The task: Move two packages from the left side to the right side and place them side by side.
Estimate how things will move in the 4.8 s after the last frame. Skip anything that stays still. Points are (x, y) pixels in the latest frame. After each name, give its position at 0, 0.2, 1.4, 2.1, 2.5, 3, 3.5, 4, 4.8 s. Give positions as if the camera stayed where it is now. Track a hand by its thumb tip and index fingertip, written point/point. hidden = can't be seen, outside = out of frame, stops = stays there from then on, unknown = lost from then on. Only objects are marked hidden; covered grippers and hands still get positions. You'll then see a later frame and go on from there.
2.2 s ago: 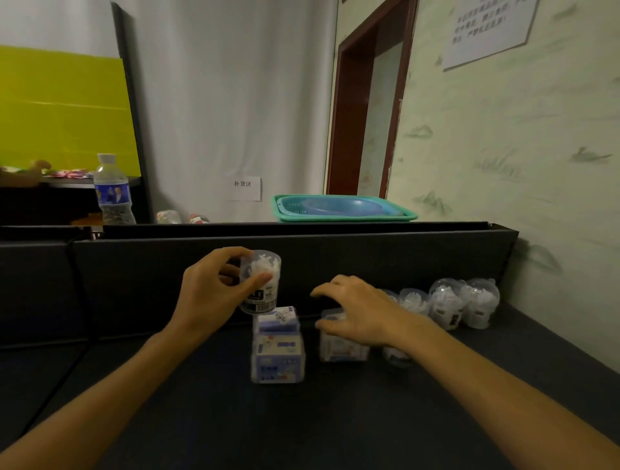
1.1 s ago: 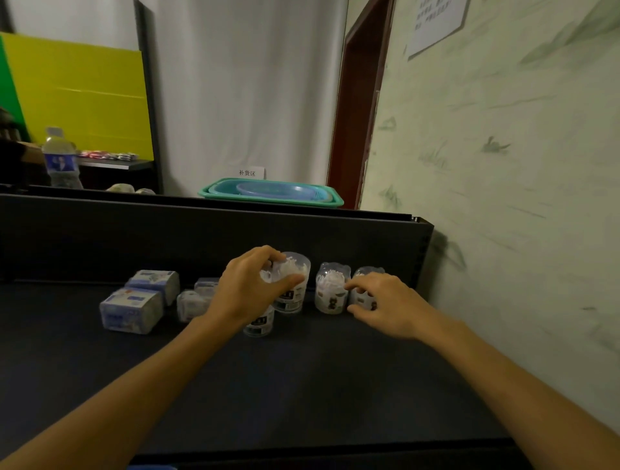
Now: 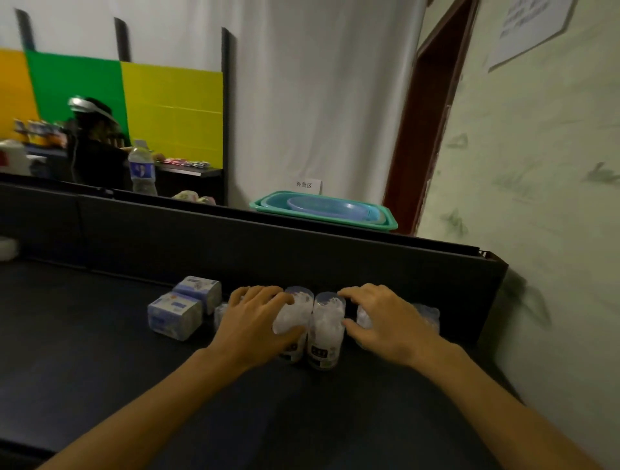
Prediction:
clear rectangular floss pick box: hidden hidden outside outside outside outside outside outside (72, 397)
left hand: (305, 331)/(294, 302) (246, 333)/(241, 306) outside outside outside outside outside outside outside
right hand: (338, 318)/(333, 282) (288, 313)/(285, 275) outside outside outside outside outside outside (40, 408)/(70, 373)

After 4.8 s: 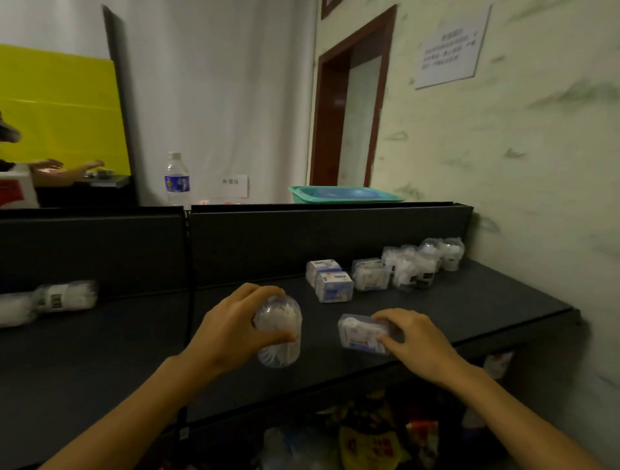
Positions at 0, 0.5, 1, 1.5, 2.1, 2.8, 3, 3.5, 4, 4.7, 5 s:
clear swab jar with domed bear lid: (279, 330) (310, 293) (333, 253) (403, 237) (469, 252) (451, 262) (449, 262) (444, 262) stops
clear rectangular floss pick box: (364, 334) (387, 302) (375, 288) stops
left hand: (294, 338)/(285, 288) (323, 302)/(315, 263) (344, 257)/(337, 228) (421, 238)/(402, 214) (485, 250)/(467, 227) (455, 262)/(452, 240) (448, 261)/(450, 239) (436, 252)/(422, 230) (351, 277)/(326, 253) (117, 364)/(103, 328) (28, 365)/(15, 330)
right hand: (377, 336)/(369, 316) (398, 301)/(392, 285) (387, 285)/(380, 272) (436, 253)/(428, 240) (483, 254)/(474, 243) (479, 248)/(470, 241) (473, 244)/(463, 234) (447, 239)/(436, 223) (361, 256)/(347, 237) (168, 309)/(147, 284) (121, 302)/(102, 278)

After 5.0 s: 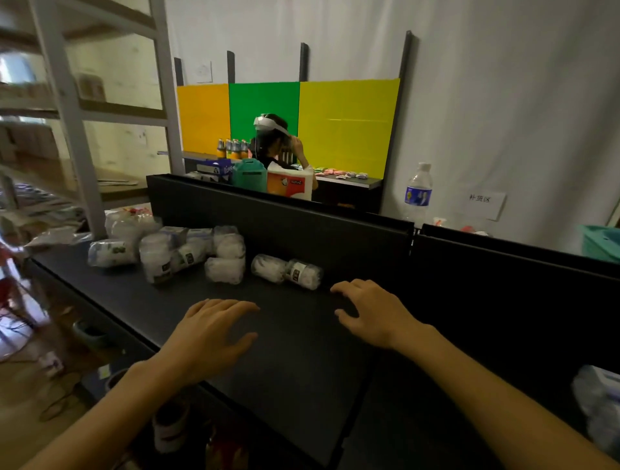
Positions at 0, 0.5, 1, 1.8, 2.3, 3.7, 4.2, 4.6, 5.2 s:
clear rectangular floss pick box: (225, 270) (225, 270) (224, 271) (231, 293) (288, 324) outside outside outside outside
clear round swab jar with black label: (304, 274) (304, 274) (301, 277) (292, 302) (358, 363) outside outside outside hidden
left hand: (260, 330)/(264, 298) (241, 278)/(246, 255) (216, 266)/(224, 244) (216, 301)/(223, 282) (271, 341)/(286, 305) outside outside outside outside
right hand: (331, 308)/(326, 278) (312, 281)/(313, 256) (295, 287)/(311, 263) (280, 320)/(303, 284) (335, 381)/(376, 336) outside outside outside unknown

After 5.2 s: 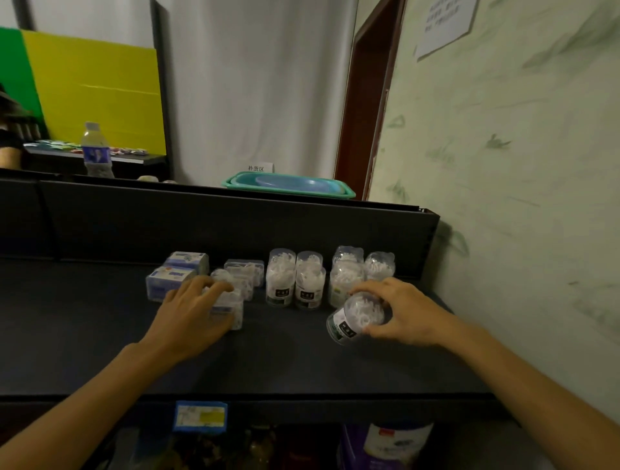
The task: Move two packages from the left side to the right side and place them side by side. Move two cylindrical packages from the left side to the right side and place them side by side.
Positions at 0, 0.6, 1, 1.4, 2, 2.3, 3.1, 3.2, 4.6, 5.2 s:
clear round swab jar with black label: (355, 318) (314, 310) (309, 307) hidden hidden hidden hidden hidden hidden (310, 306)
left hand: (233, 317)/(233, 281) (237, 309)/(240, 273) (214, 304)/(212, 269) (95, 300)/(103, 263) outside outside outside outside outside outside
right hand: (360, 331)/(348, 287) (322, 309)/(300, 270) (307, 300)/(288, 266) (164, 289)/(155, 247) outside outside outside outside outside outside

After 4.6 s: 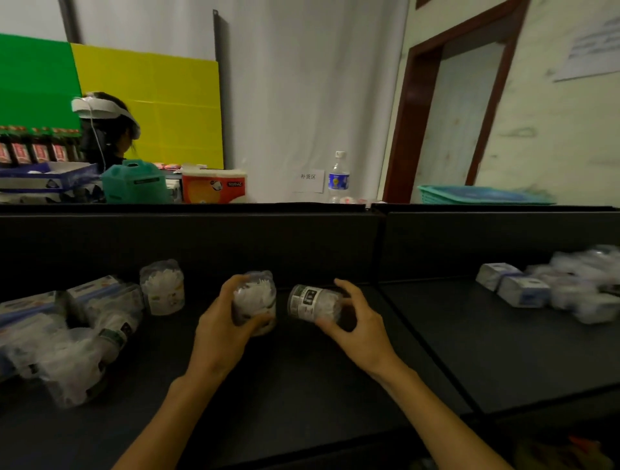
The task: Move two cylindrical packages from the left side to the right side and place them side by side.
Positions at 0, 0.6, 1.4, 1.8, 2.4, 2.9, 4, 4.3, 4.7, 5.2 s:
clear swab jar with domed bear lid: (255, 302) (482, 317) (572, 276) (564, 259) outside outside outside outside outside outside
clear round swab jar with black label: (316, 304) (554, 324) outside outside (619, 296) outside stops
left hand: (266, 319)/(255, 279) (485, 335)/(495, 289) (590, 289)/(570, 252) (573, 272)/(563, 236) outside outside outside outside outside outside
right hand: (319, 320)/(334, 281) (574, 328)/(572, 294) outside outside outside outside outside outside outside outside

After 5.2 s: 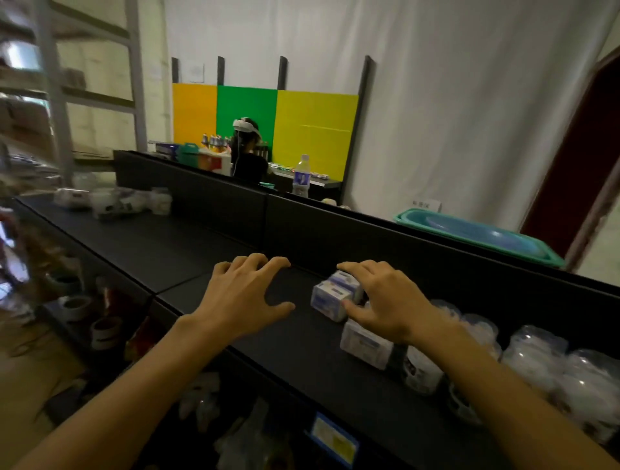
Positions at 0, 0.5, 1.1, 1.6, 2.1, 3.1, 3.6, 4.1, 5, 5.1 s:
clear round swab jar with black label: (105, 204) (105, 204) (105, 204) (105, 204) (105, 204) (89, 191) (80, 188) (94, 194) (178, 233) (190, 239)
clear round swab jar with black label: (135, 203) (135, 203) (135, 203) (135, 203) (135, 203) (130, 207) (118, 204) (122, 203) (211, 253) (226, 266)
left hand: (298, 299)/(292, 251) (125, 266)/(128, 228) (88, 225)/(90, 201) (87, 207)/(86, 191) (95, 200)/(98, 183) (85, 189)/(92, 177) (76, 187)/(82, 175) (89, 192)/(96, 179) (171, 230)/(181, 216) (182, 236)/(194, 220)
right hand: (337, 299)/(333, 256) (182, 257)/(190, 222) (150, 222)/(154, 200) (141, 211)/(143, 195) (132, 208)/(142, 196) (112, 193)/(141, 202) (93, 196)/(127, 195) (109, 207)/(114, 183) (193, 260)/(203, 226) (207, 271)/(221, 236)

